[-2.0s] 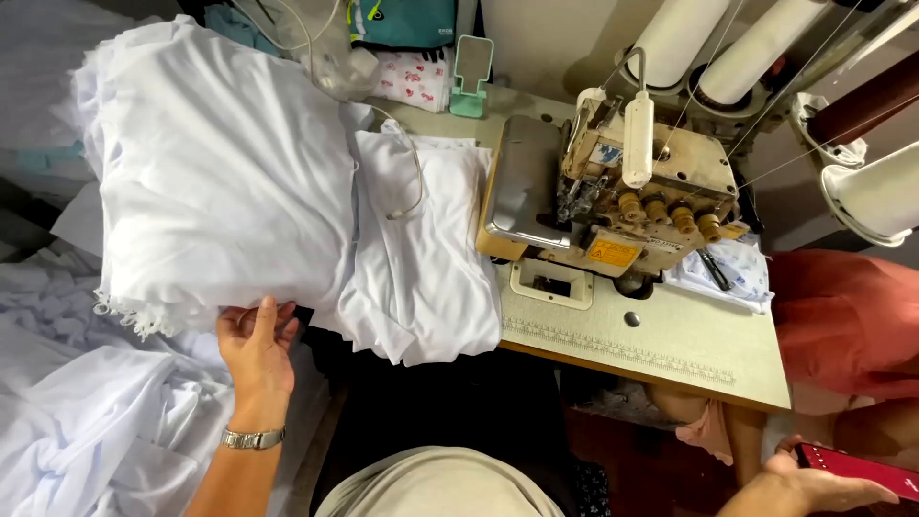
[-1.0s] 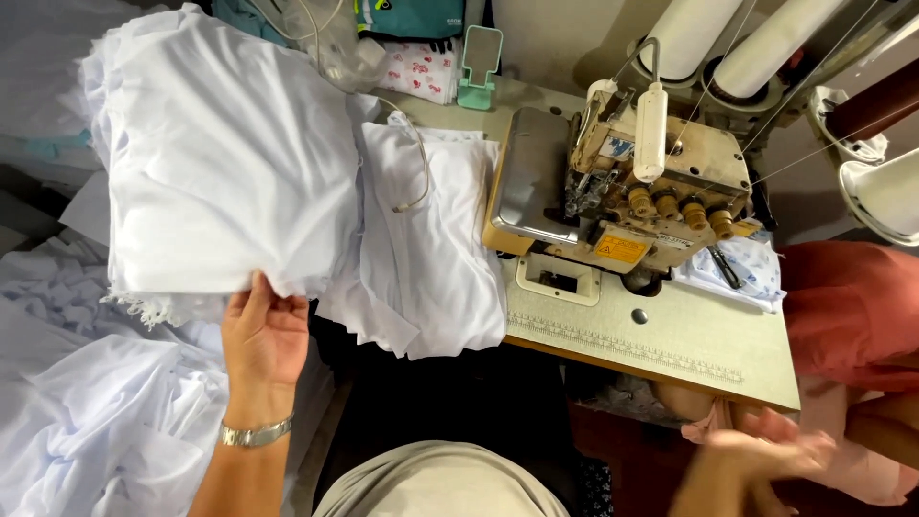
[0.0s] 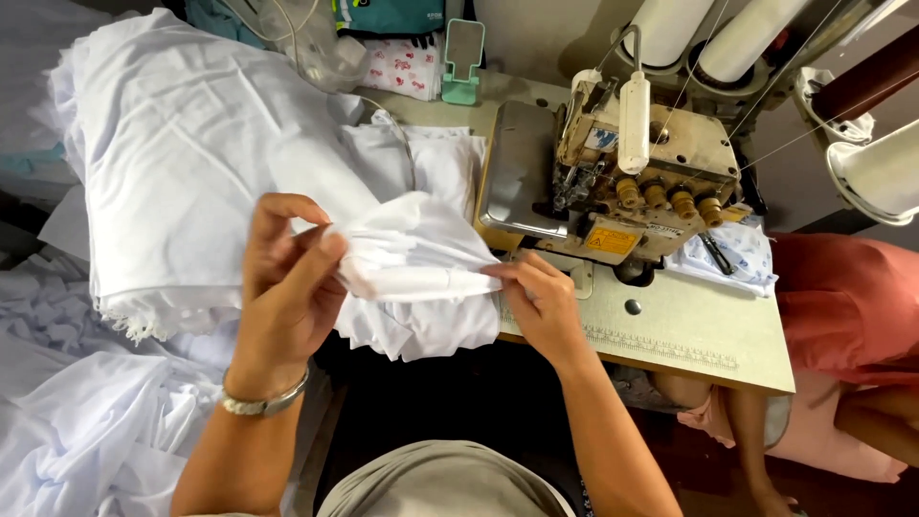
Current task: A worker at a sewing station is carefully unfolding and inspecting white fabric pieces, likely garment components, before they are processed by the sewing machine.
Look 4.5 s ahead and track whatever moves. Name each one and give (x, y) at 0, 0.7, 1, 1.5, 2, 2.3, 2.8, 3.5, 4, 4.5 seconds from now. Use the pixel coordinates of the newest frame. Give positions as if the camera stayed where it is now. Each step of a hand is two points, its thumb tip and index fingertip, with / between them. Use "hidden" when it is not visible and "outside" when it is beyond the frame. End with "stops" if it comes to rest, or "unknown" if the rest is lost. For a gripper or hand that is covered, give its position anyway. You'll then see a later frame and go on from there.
white fabric piece: (381, 237) (583, 388) (482, 282) (473, 258) (446, 268) (451, 254) (469, 254) (491, 240) (492, 241) (479, 236)
left hand: (338, 236)/(325, 237) (467, 323)/(493, 327) (509, 101)/(485, 140) (514, 175)/(517, 176) (543, 256)/(547, 213) (576, 255)/(557, 205) (575, 230)/(554, 172) (491, 208)/(492, 203) (473, 250)/(464, 232) (412, 246)/(408, 225)
right hand: (512, 274)/(484, 278) (755, 347)/(740, 337) (593, 364)/(585, 347) (539, 257)/(548, 228) (558, 258)/(589, 223) (567, 255)/(599, 224) (570, 247)/(605, 221) (546, 257)/(569, 249) (540, 260)/(557, 251) (555, 255)/(551, 258)

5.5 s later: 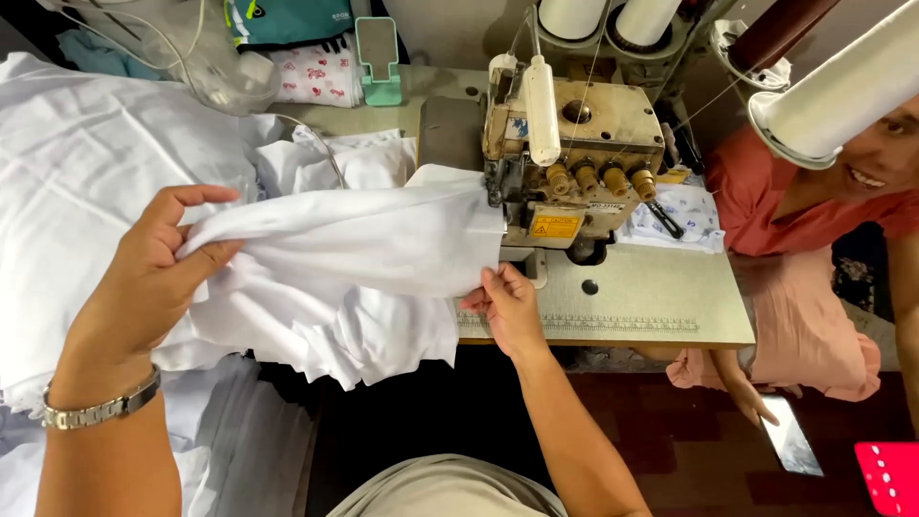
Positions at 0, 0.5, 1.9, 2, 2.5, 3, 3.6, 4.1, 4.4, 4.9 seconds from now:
white fabric piece: (366, 241) (359, 244) (387, 253) (388, 253) (378, 263) (380, 265) (386, 259) (391, 263) (388, 263) (377, 250)
left hand: (230, 241)/(234, 201) (228, 258)/(256, 206) (305, 253)/(308, 239) (312, 247)/(310, 240) (309, 242)/(314, 246) (318, 286)/(325, 221) (330, 275)/(321, 268) (332, 291)/(338, 273) (328, 292)/(333, 278) (295, 246)/(292, 247)
right hand: (484, 273)/(487, 287) (477, 273)/(475, 272) (479, 271)/(482, 281) (479, 271)/(478, 275) (482, 267)/(479, 267) (491, 262)/(493, 266) (486, 260)/(485, 266) (489, 263)/(506, 233) (488, 259)/(508, 216) (483, 271)/(477, 277)

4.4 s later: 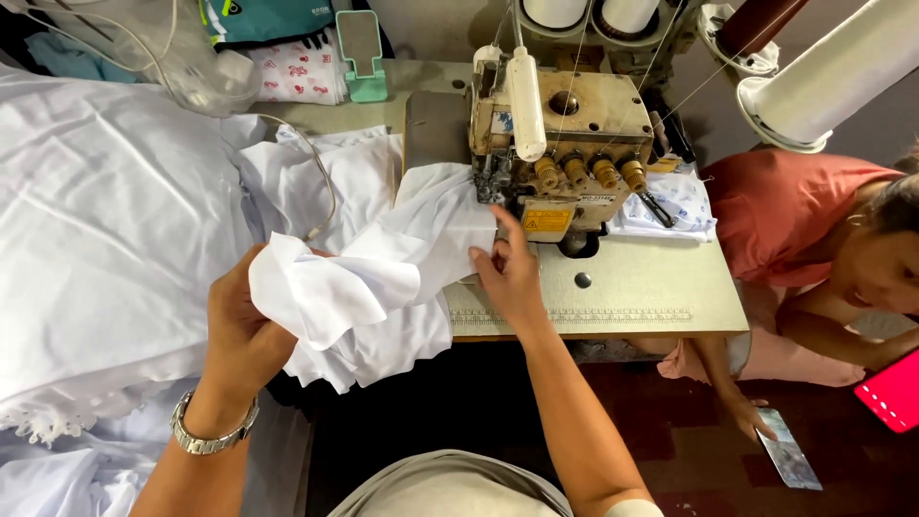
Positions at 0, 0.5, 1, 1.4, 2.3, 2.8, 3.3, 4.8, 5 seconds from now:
white fabric piece: (373, 261) (363, 249) (364, 250) (367, 249) (376, 252) (380, 249) (385, 247) (389, 258) (389, 258)
left hand: (310, 295)/(315, 280) (276, 248)/(273, 250) (292, 248)/(281, 249) (299, 251)/(290, 247) (308, 263)/(312, 229) (301, 253)/(312, 246) (301, 255)/(310, 249) (295, 266)/(315, 269) (306, 270)/(318, 268)
right hand: (478, 253)/(497, 209) (473, 265)/(468, 272) (469, 269)/(463, 276) (467, 273)/(463, 279) (469, 269)/(467, 275) (470, 265)/(469, 269) (472, 265)/(472, 268) (484, 246)/(482, 248) (483, 248)/(481, 245)

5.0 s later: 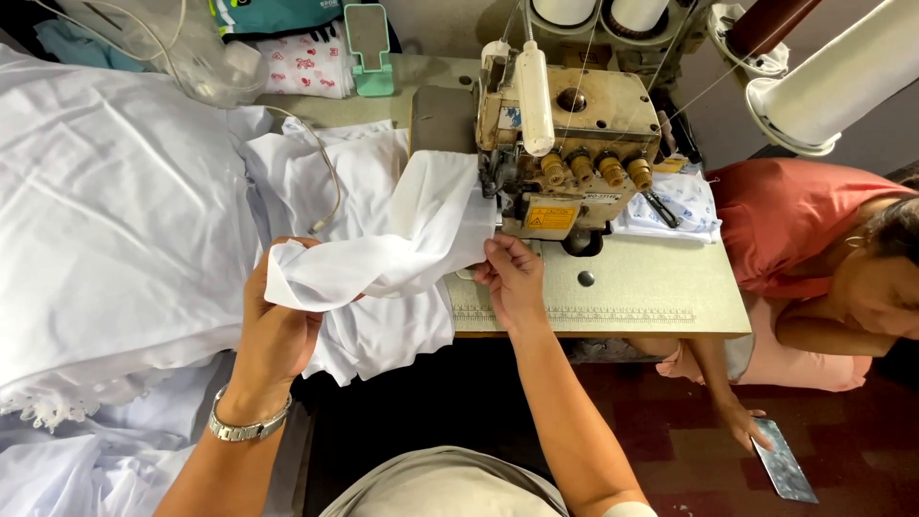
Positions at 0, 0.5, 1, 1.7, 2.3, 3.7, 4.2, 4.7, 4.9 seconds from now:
white fabric piece: (395, 251) (387, 246) (375, 235) (403, 297) (491, 321) (301, 465) (108, 386) (255, 310) (237, 339)
white charging cable: (326, 152) (326, 152) (326, 152) (326, 152) (326, 152) (326, 152) (326, 152) (319, 146) (303, 130)
left hand: (313, 261)/(325, 259) (312, 276)/(314, 267) (336, 295)/(322, 285) (379, 369)/(387, 348) (505, 405)/(510, 387) (150, 482)/(122, 513) (173, 260)/(161, 272) (331, 231)/(317, 209) (302, 175)/(300, 162)
right hand: (488, 244)/(486, 241) (442, 267)/(448, 226) (442, 234)/(438, 190) (443, 258)/(449, 218) (517, 210)/(516, 204) (554, 375)/(553, 372) (383, 239)/(382, 220) (343, 309)/(355, 308) (362, 323)/(385, 328)

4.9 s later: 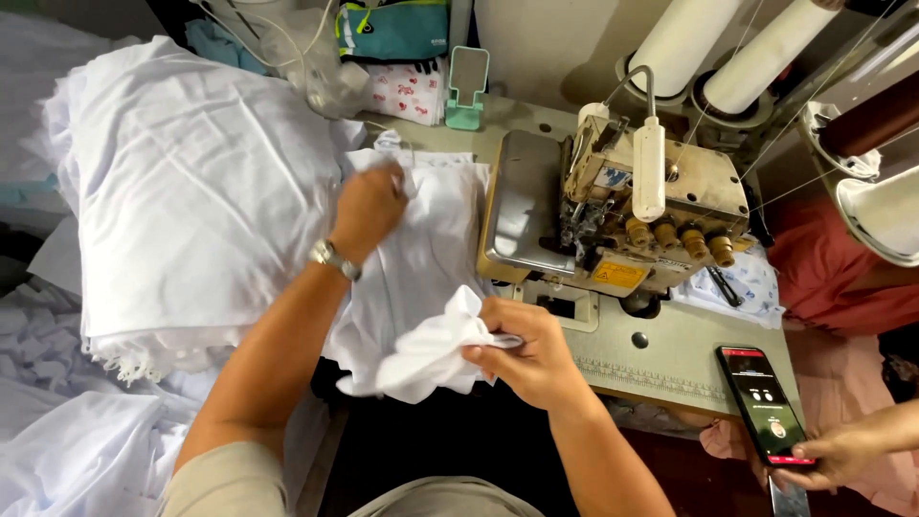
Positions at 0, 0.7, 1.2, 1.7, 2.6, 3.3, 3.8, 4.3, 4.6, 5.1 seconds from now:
white fabric piece: (431, 352) (421, 320) (410, 345) (400, 277) (469, 262) stops
white fabric piece: (204, 198) (204, 198) (204, 198) (204, 198) (203, 212) (325, 265) (367, 257) (366, 247) (372, 252) (385, 360)
left hand: (390, 192)/(390, 180) (396, 285)/(392, 298) (287, 237)/(300, 239) (357, 238)/(352, 207) (281, 315)/(278, 316) (385, 347)/(384, 341) (488, 326)/(470, 344) (477, 327)/(454, 339) (482, 325)/(457, 335) (331, 408)/(364, 407)
right hand: (457, 346)/(472, 355) (508, 288)/(508, 273) (522, 253)/(519, 255) (395, 295)/(391, 267) (301, 293)/(300, 306) (436, 377)/(453, 352) (484, 324)/(488, 306) (468, 354)/(489, 313) (502, 320)/(508, 307) (522, 387)/(511, 391)

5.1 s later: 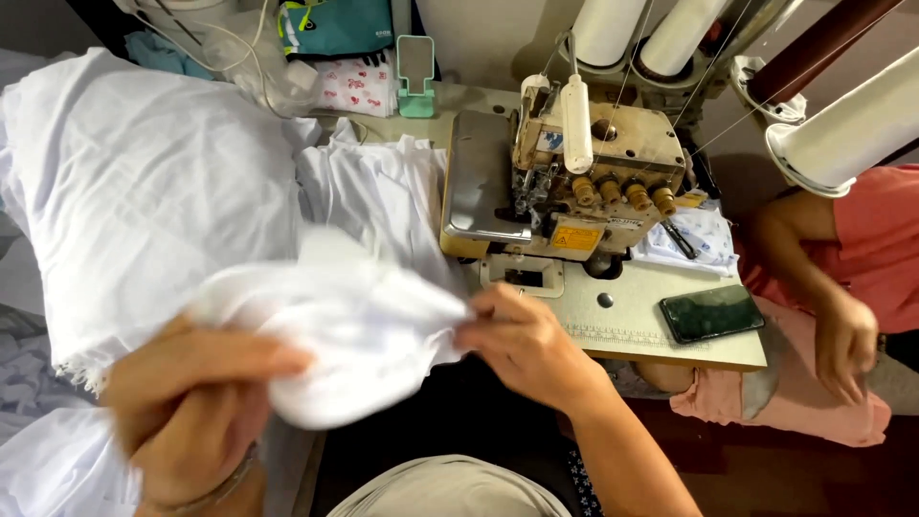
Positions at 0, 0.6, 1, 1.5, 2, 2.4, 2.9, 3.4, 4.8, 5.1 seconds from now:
white fabric piece: (345, 330) (411, 263) (438, 261) (347, 224) (434, 236) (453, 233) (450, 235) (459, 224) stops
left hand: (266, 349)/(297, 345) (322, 179)/(324, 159) (334, 152)/(360, 124) (291, 28)/(309, 53) (456, 143)/(456, 162) (456, 172)/(453, 136) (508, 244)/(501, 207) (528, 228)/(512, 185) (438, 207)/(443, 203) (433, 246)/(424, 232)
right hand: (471, 334)/(461, 339) (489, 320)/(502, 309) (542, 336)/(531, 325) (433, 337)/(388, 338) (451, 278)/(442, 266) (505, 261)/(523, 216) (526, 256)/(557, 218) (529, 248)/(562, 222) (506, 257)/(510, 263) (500, 259)/(513, 266)

